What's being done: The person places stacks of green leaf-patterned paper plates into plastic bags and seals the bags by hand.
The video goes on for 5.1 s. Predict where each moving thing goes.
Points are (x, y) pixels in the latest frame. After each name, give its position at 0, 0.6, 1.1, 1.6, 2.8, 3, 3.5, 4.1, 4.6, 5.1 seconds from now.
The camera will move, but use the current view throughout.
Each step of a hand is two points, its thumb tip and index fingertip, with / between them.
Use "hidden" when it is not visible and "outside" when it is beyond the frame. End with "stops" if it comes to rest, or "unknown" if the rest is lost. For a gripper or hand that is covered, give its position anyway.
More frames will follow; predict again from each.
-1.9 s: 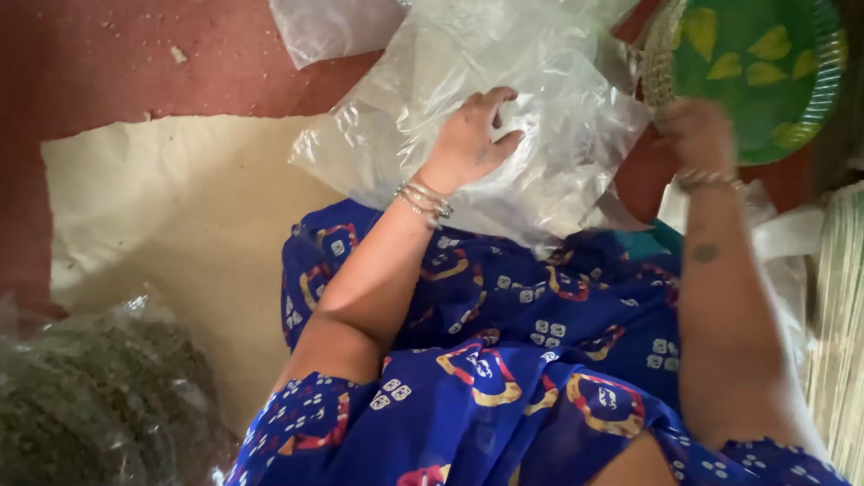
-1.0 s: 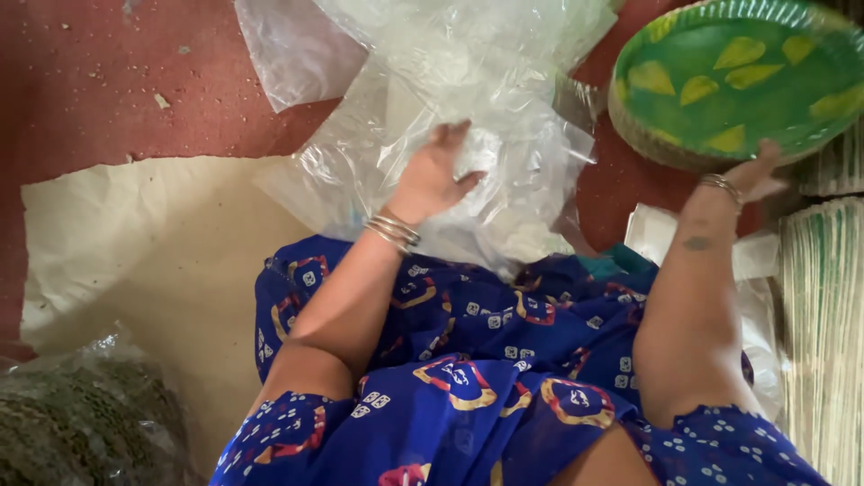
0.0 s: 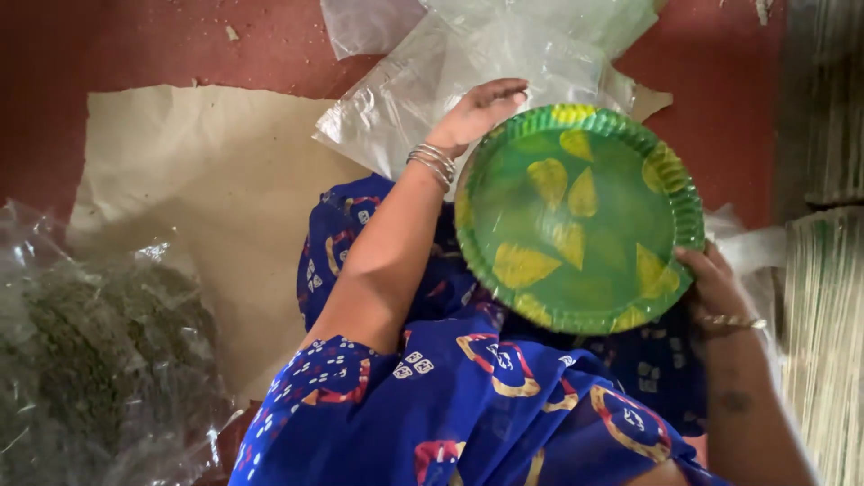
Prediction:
stack of green leaf-patterned paper plates: (578, 219) (535, 198) (535, 198) (535, 198) (479, 168) (491, 159) (486, 116) (476, 79) (489, 99) (496, 106)
clear plastic bag: (459, 94) (471, 91) (539, 69) (538, 134) (560, 176) (554, 168) (526, 119) (504, 85) (500, 87) (508, 87)
clear plastic bag: hidden hidden hidden hidden hidden hidden (547, 212) (547, 212) (512, 205) (492, 218)
left hand: (518, 97)/(524, 86) (536, 166)/(551, 122) (442, 131)/(443, 114) (426, 199)/(429, 188) (443, 215)/(445, 132) (516, 267)/(537, 169) (510, 175)/(497, 123) (477, 145)/(462, 88) (474, 152)/(462, 96) (490, 180)/(474, 102)
right hand: (689, 249)/(680, 232) (574, 94)/(576, 87) (660, 147)/(659, 141) (666, 208)/(664, 192) (675, 111)/(680, 107) (654, 110)/(660, 109) (644, 119)/(666, 81) (550, 181)/(582, 138) (531, 256)/(529, 242) (517, 160)/(499, 173)

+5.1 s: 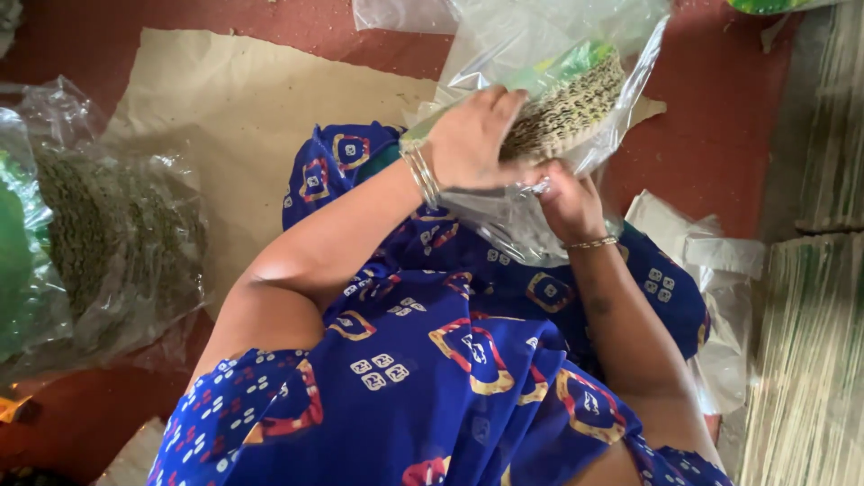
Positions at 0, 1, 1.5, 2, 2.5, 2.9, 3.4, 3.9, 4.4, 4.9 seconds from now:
stack of green leaf-patterned paper plates: (556, 105) hidden hidden outside stops
clear plastic bag: (560, 88) hidden hidden outside stops
clear plastic bag: (520, 219) (519, 143) (519, 123) (522, 139) (559, 165) (574, 156) (568, 182) (590, 195) (570, 198) (559, 184)
right hand: (555, 164)/(533, 175) (527, 215)/(525, 188) (517, 208)/(509, 189) (506, 213)/(504, 200) (614, 220)/(644, 191) (649, 260)/(635, 267) (553, 297)/(561, 292) (587, 265)/(595, 265) (595, 248)/(587, 256) (571, 242)/(568, 263)

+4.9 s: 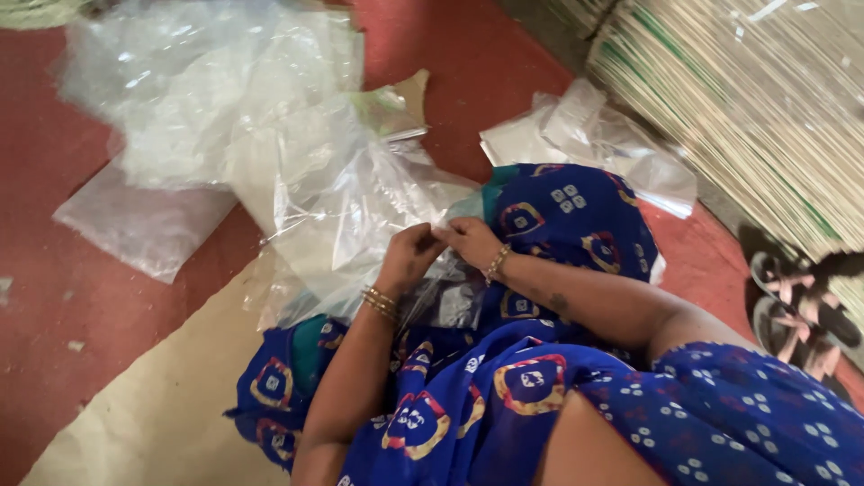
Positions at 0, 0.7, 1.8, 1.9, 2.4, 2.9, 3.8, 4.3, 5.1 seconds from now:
clear plastic bag: (378, 216) (371, 217) (366, 220) (364, 221) (353, 234) (354, 239) (356, 240) (368, 234) (366, 238)
left hand: (441, 243)/(432, 240) (357, 196)/(345, 179) (248, 217)/(240, 212) (249, 219)/(239, 212) (292, 218)/(258, 190) (302, 215)/(253, 183) (371, 280)/(355, 238) (381, 275)/(369, 232) (385, 274)/(369, 232)
right hand: (437, 231)/(452, 243) (455, 203)/(444, 193) (441, 264)/(397, 246) (447, 270)/(398, 252) (421, 267)/(398, 245) (408, 232)/(391, 213) (421, 305)/(394, 290) (413, 276)/(401, 275) (414, 304)/(397, 282)

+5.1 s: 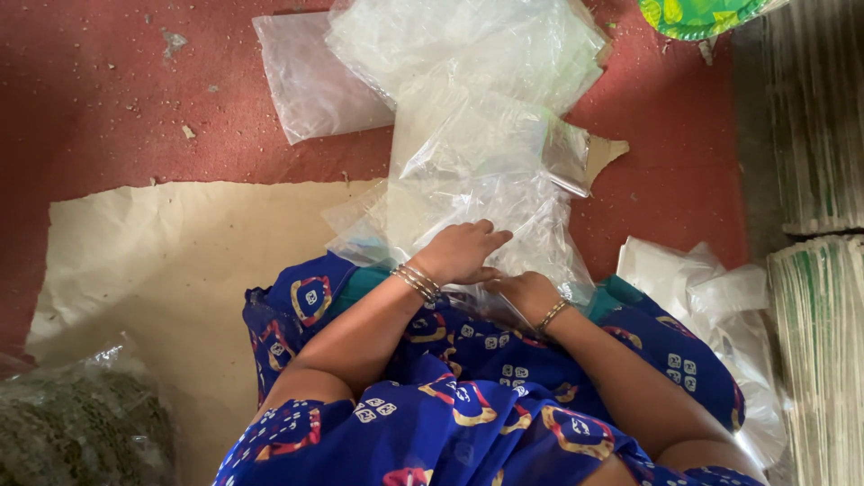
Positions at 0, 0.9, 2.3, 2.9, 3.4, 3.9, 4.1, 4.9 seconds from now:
stack of green leaf-patterned paper plates: (705, 16) (705, 16) (705, 16) (705, 16) (705, 16) (671, 148) (673, 144) (720, 135)
clear plastic bag: (497, 236) (497, 234) (495, 235) (495, 234) (495, 246) (508, 247) (516, 243) (523, 220)
left hand: (497, 277)/(509, 235) (497, 277)/(510, 235) (497, 277)/(509, 235) (497, 276)/(508, 235) (507, 258)/(514, 222) (510, 259)/(519, 223) (515, 256)/(525, 222) (518, 195)/(526, 180)
right hand: (489, 315)/(487, 288) (486, 316)/(488, 290) (481, 316)/(485, 289) (482, 315)/(484, 290) (563, 250)/(551, 249) (708, 196)/(686, 206) (682, 200)/(667, 204) (821, 191)/(798, 165)

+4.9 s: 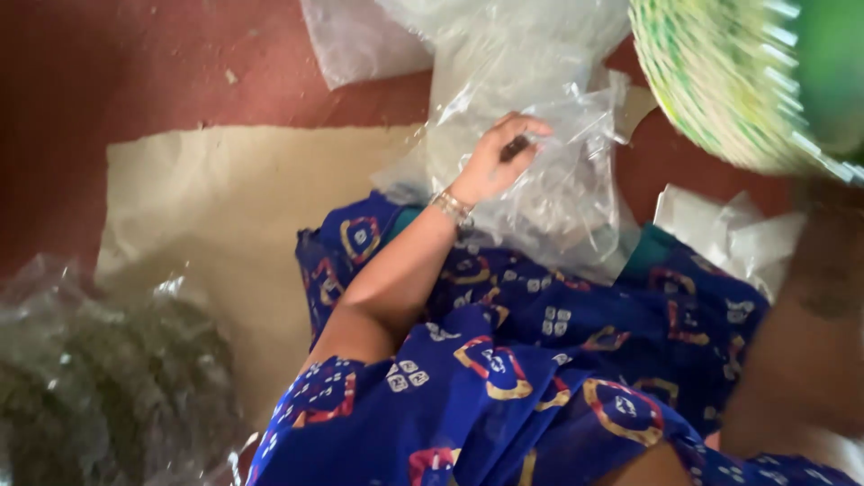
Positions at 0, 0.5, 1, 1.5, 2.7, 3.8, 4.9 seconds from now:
stack of green leaf-patterned paper plates: (763, 78) (586, 242) (571, 233) (556, 227) (538, 188) (530, 176) (482, 219)
clear plastic bag: (540, 175) (523, 116) (515, 102) (526, 111) (522, 125) (511, 162) (484, 196)
left hand: (535, 148)/(544, 131) (500, 117)/(521, 119) (539, 184)/(558, 157) (432, 164)/(432, 155) (402, 175)/(396, 166) (367, 158)/(364, 134) (361, 264)/(353, 253)
right hand: outside/(851, 109) (696, 264)/(682, 253) (588, 180)/(616, 115) (662, 180)/(656, 176) (682, 186)/(677, 182) (686, 168)/(681, 169) (585, 294)/(590, 276)

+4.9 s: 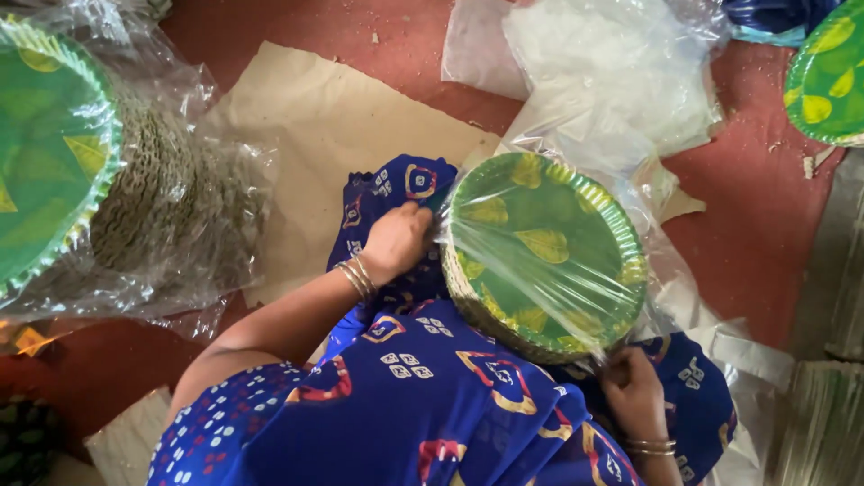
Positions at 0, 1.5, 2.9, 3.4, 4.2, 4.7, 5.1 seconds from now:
stack of green leaf-patterned paper plates: (543, 254) (612, 238) (613, 225) outside outside (17, 147) hidden
clear plastic bag: (567, 236) (648, 245) (619, 216) (270, 8) (0, 217) (40, 165) hidden
clear plastic bag: hidden hidden (544, 297) (573, 242) (573, 246) (560, 267) (604, 262)
left hand: (426, 237)/(426, 223) (613, 287)/(674, 211) (521, 242)/(599, 155) (298, 25)/(297, 2) (147, 113)/(146, 74) (460, 250)/(461, 223) (529, 267)/(539, 265)
right hand: (605, 370)/(618, 356) (793, 293)/(795, 298) (609, 264)/(661, 235) (609, 304)/(627, 272) (590, 303)/(601, 277) (577, 325)/(588, 297) (583, 395)/(571, 358)

